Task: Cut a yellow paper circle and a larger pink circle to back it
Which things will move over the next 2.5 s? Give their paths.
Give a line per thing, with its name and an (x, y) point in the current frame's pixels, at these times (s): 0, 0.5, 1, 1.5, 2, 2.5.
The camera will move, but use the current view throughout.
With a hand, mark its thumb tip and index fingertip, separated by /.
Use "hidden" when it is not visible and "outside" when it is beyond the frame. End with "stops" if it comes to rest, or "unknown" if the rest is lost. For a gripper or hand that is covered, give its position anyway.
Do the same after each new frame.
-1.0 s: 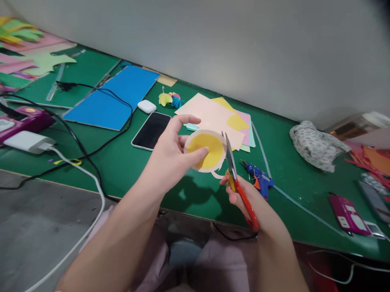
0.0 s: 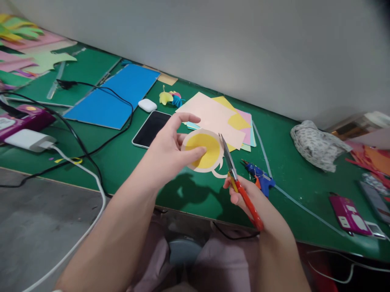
yellow paper circle with pink backing: (202, 151) (198, 152) (197, 153) (201, 157) (199, 158) (199, 161)
red-handled scissors: (236, 180) (236, 181) (236, 183) (237, 183) (237, 184) (240, 187)
left hand: (205, 152)/(200, 124) (203, 154)/(198, 124) (201, 153)/(197, 125) (203, 158)/(202, 130) (201, 159)/(203, 131) (201, 161)/(205, 135)
right hand: (223, 190)/(224, 190) (224, 194)/(228, 196) (225, 193)/(226, 195) (226, 190)/(224, 190) (223, 199)/(227, 194) (229, 200)/(232, 196)

